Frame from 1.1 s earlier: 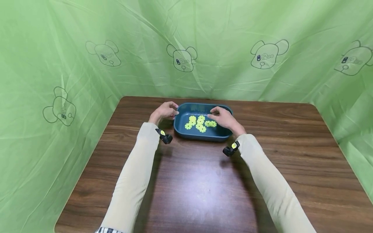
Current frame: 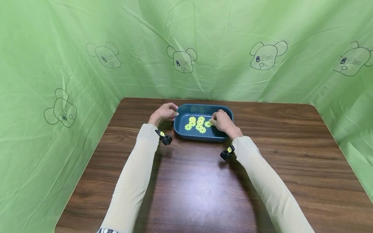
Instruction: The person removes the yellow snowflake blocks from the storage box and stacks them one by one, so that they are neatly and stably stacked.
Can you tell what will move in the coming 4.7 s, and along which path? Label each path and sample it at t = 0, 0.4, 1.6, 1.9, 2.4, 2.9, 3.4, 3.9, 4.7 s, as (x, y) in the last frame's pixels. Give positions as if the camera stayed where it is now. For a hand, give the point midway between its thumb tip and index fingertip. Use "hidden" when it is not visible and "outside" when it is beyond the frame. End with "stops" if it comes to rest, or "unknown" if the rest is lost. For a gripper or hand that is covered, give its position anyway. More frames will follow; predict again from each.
yellow snowflake block: (212, 122) (210, 115) (238, 106) (243, 111) (247, 117) (249, 120) stops
right hand: (211, 121) (211, 113) (241, 104) (246, 109) (251, 115) (254, 119) (255, 120) (256, 116) (241, 103)

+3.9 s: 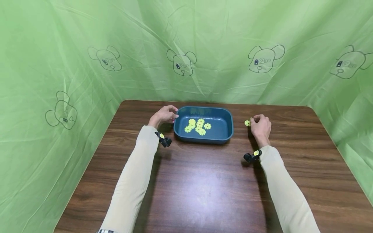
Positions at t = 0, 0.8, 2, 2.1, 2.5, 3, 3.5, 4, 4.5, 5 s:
yellow snowflake block: (207, 126) (207, 126) (207, 126) (207, 126) (207, 126) (208, 126) (208, 126) (205, 120) (212, 113) (225, 111)
right hand: (254, 118) (240, 105) (211, 110) (209, 112) (207, 119) (208, 126) (208, 125) (207, 118) (215, 110) (228, 109)

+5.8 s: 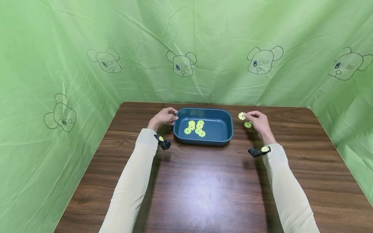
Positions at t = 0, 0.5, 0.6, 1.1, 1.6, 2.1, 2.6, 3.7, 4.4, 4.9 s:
yellow snowflake block: (242, 116) (247, 120) (247, 121) stops
right hand: (246, 114) (251, 119) (251, 120) (253, 122) (253, 122) (254, 112) (240, 106) (208, 113) (202, 127) (201, 131)

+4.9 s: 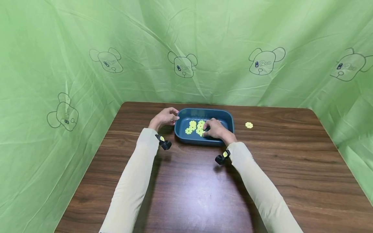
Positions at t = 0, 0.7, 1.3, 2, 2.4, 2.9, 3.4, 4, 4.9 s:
yellow snowflake block: (202, 134) (202, 133) (202, 127) (213, 115) (221, 112) (233, 113) (243, 117) (249, 123) (249, 124)
right hand: (202, 133) (203, 131) (204, 124) (215, 112) (224, 109) (236, 112) (247, 115) (254, 122) (254, 123)

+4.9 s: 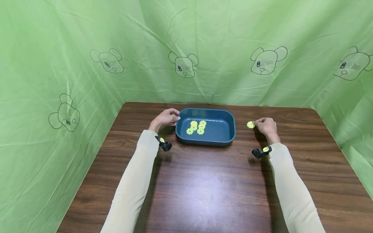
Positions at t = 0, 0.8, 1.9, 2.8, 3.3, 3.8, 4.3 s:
right hand: (256, 123) (258, 119) (231, 106) (204, 120) (202, 124) (203, 127) (205, 127)

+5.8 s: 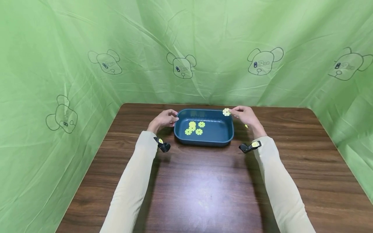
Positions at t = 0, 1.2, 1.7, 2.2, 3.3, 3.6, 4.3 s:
yellow snowflake block: (226, 112) (246, 121) (249, 124) (249, 124) (249, 124) (249, 124) hidden
right hand: (230, 111) (250, 120) (254, 124) (254, 124) (256, 119) (252, 114) (230, 110)

